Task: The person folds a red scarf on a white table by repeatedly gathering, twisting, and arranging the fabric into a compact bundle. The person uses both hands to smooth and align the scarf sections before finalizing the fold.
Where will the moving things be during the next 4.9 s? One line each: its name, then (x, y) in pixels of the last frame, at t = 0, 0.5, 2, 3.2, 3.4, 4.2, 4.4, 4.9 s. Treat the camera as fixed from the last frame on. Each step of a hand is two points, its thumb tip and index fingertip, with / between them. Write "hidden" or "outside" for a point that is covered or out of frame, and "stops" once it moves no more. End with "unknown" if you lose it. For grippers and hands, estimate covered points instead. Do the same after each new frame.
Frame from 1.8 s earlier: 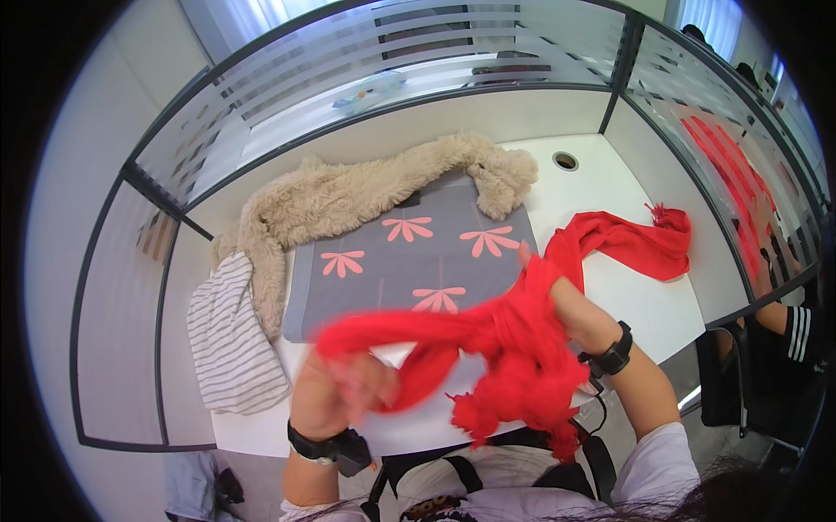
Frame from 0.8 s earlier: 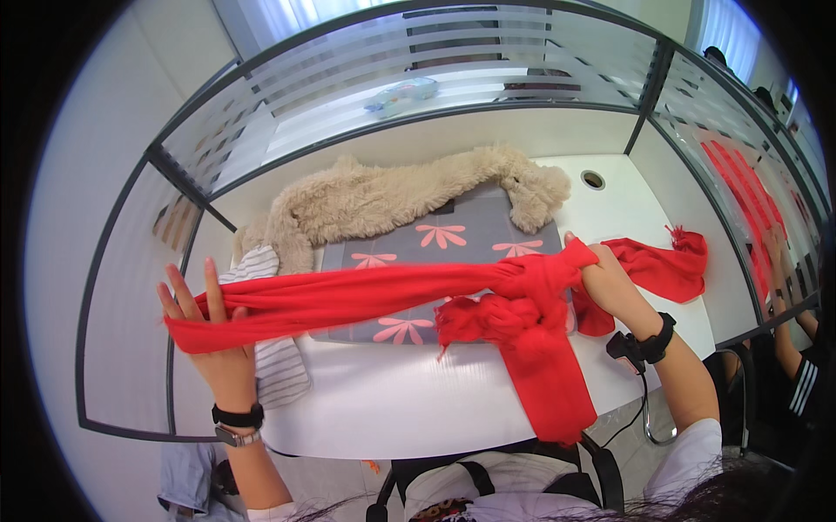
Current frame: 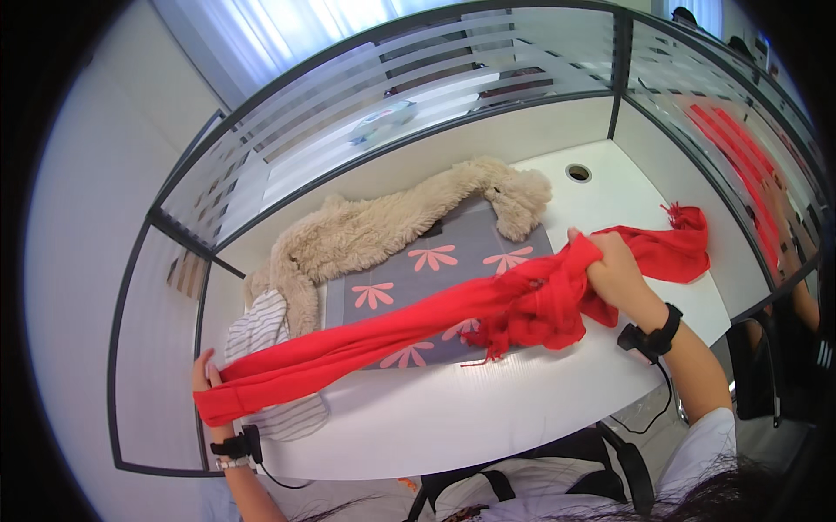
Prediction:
red fringed scarf: (529, 298) (549, 274) (485, 307) (479, 318) (464, 288) (427, 263) (444, 236) (511, 207)
left hand: (208, 364)/(201, 360) (304, 414)/(308, 396) (302, 309)/(299, 313) (463, 319)/(466, 304) (420, 256)/(440, 255) (383, 224)/(391, 228) (367, 222)/(379, 225) (411, 229)/(427, 233)
right hand: (575, 233)/(582, 256) (587, 227)/(574, 242) (590, 253)/(577, 224) (497, 302)/(480, 280) (516, 204)/(495, 211) (443, 308)/(426, 250) (448, 252)/(451, 228) (532, 155)/(495, 137)

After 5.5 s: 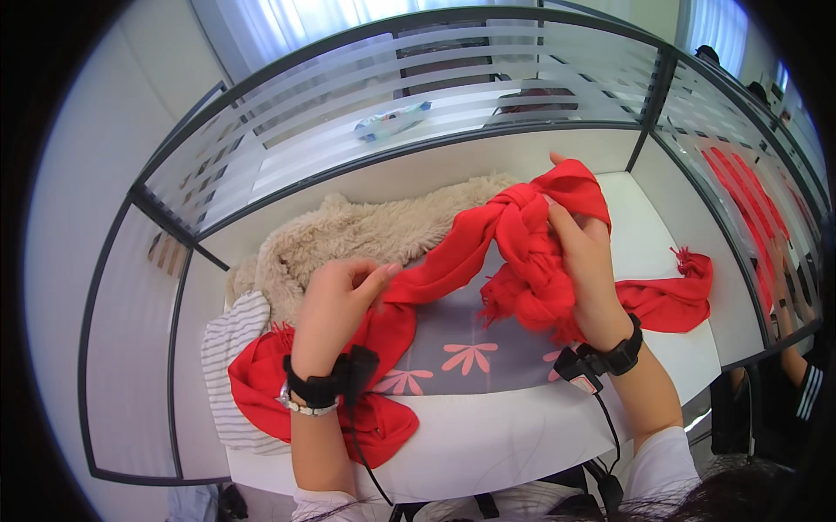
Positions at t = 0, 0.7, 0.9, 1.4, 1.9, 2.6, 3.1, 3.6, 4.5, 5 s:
red fringed scarf: (522, 241) (474, 292) (477, 298) (485, 291) (495, 297) (475, 296) (475, 285) (475, 261) (450, 273) (480, 301)
left hand: (395, 273)/(381, 300) (459, 286)/(456, 240) (451, 283)/(456, 235) (440, 288)/(460, 237) (471, 302)/(467, 263) (437, 299)/(448, 267) (424, 276)/(423, 263) (431, 275)/(454, 233) (392, 285)/(407, 278) (458, 410)/(469, 267)
right hand: (547, 197)/(550, 159) (488, 250)/(478, 236) (487, 252)/(470, 241) (486, 263)/(468, 265) (495, 252)/(475, 247) (501, 254)/(484, 237) (498, 257)/(474, 257) (510, 241)/(466, 229) (493, 295)/(460, 297) (512, 272)/(455, 266)

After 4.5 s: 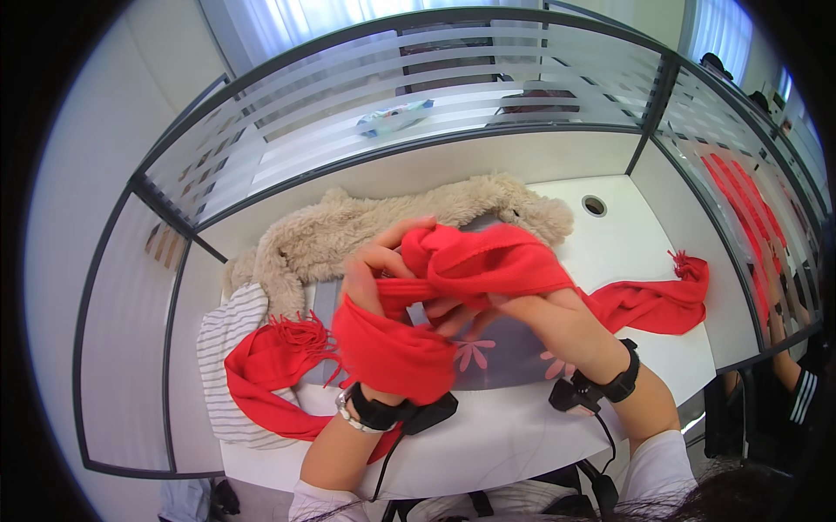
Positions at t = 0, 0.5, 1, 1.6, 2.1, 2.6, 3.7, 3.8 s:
red fringed scarf: (451, 268) (481, 295) (535, 248) (506, 297) (501, 317) (514, 298) (475, 296) (476, 300)
left hand: (394, 277)/(408, 272) (459, 404)/(471, 262) (465, 393)/(508, 350) (188, 249)/(284, 224) (314, 243)/(343, 236) (347, 260)/(358, 247) (441, 284)/(452, 271) (441, 288)/(452, 273)
right hand: (493, 290)/(459, 292) (512, 268)/(456, 261) (571, 203)/(577, 232) (511, 247)/(497, 258) (551, 208)/(558, 252) (554, 201)/(566, 225) (643, 204)/(591, 160) (645, 204)/(590, 156)

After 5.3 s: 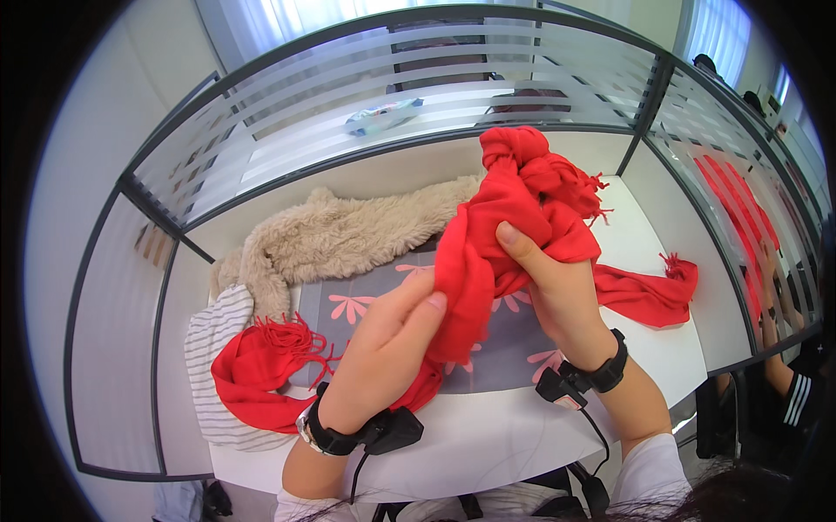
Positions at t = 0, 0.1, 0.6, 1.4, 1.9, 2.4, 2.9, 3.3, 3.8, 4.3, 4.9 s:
red fringed scarf: (496, 228) (493, 228) (507, 248) (466, 282) (461, 286) (459, 284) (471, 292) (478, 286) (436, 261) (394, 283) (432, 328)
left hand: (458, 295)/(467, 273) (464, 303)/(473, 284) (452, 308)/(459, 245) (432, 299)/(428, 276) (433, 318)/(443, 289) (429, 310)/(430, 287) (446, 324)/(450, 297) (453, 311)/(456, 289) (420, 291)/(421, 286) (337, 262)/(341, 254) (407, 285)/(413, 276)
right hand: (513, 222)/(507, 204) (507, 229)/(507, 219) (477, 268)/(469, 257) (455, 320)/(454, 274) (456, 316)/(449, 280) (454, 313)/(450, 276) (462, 325)/(462, 293) (474, 312)/(464, 280) (462, 304)/(463, 278) (434, 360)/(416, 311) (444, 311)/(461, 307)

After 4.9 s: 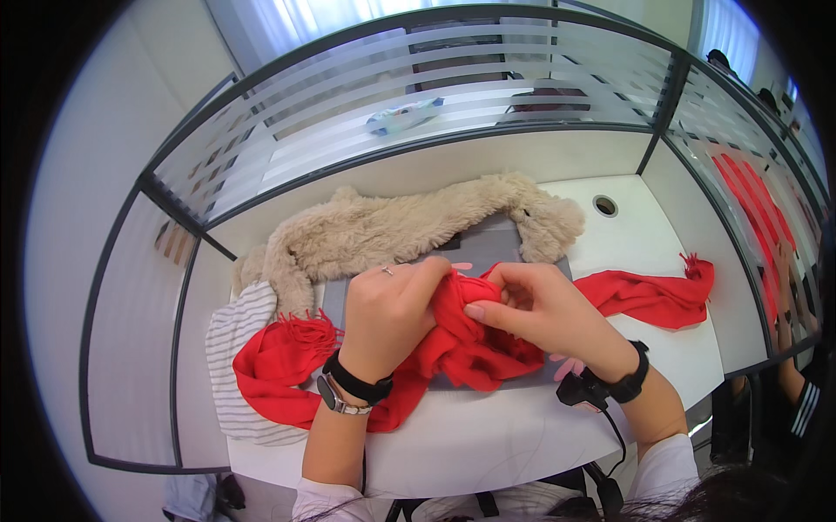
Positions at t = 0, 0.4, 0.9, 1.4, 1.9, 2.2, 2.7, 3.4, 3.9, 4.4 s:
red fringed scarf: (460, 326) (483, 289) (472, 284) (474, 295) (463, 299) (472, 296) (483, 296) (432, 265) (422, 278) (459, 320)
left hand: (435, 284)/(442, 275) (443, 274)/(442, 260) (446, 285)/(425, 250) (440, 280)/(448, 241) (430, 274)/(432, 244) (436, 273)/(432, 244) (444, 277)/(437, 244) (368, 242)/(348, 227) (365, 254)/(359, 213) (412, 325)/(401, 281)
right hand: (473, 310)/(488, 306) (507, 248)/(493, 260) (484, 290)/(474, 297) (500, 259)/(502, 262) (490, 280)/(489, 282) (511, 245)/(492, 245) (518, 274)/(497, 260) (516, 253)/(506, 260) (520, 265)/(512, 273) (515, 316)/(496, 302)

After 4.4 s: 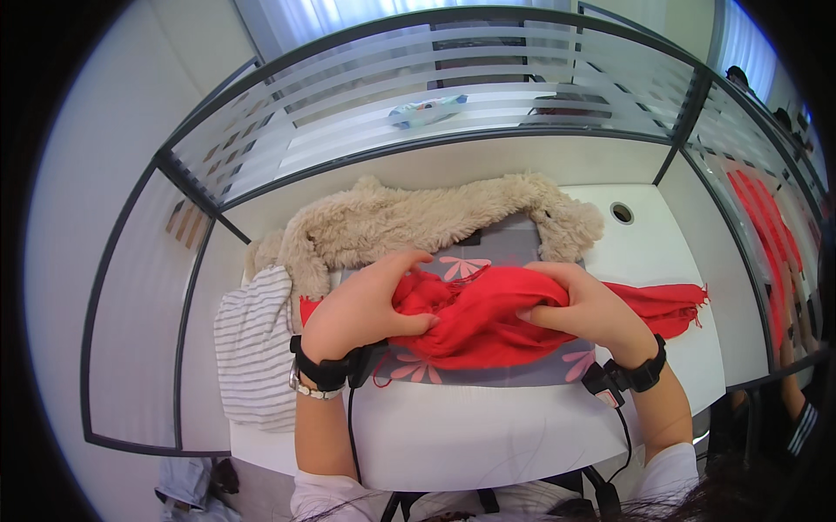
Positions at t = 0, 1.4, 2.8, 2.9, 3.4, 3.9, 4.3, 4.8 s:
red fringed scarf: (477, 313) (475, 333) (448, 366) (448, 376) (468, 360) (460, 333) (483, 354) (488, 363)
left hand: (429, 316)/(420, 273) (472, 382)/(436, 299) (405, 397)/(415, 352) (396, 409)/(406, 353) (363, 388)/(376, 342) (352, 358)/(382, 346) (430, 378)/(462, 356) (459, 380)/(450, 341)
right hand: (532, 312)/(514, 298) (515, 329)/(526, 361) (608, 319)/(612, 301) (653, 302)/(659, 285) (720, 270)/(720, 261) (722, 272)/(723, 230) (487, 435)/(465, 401) (476, 436)/(464, 397)

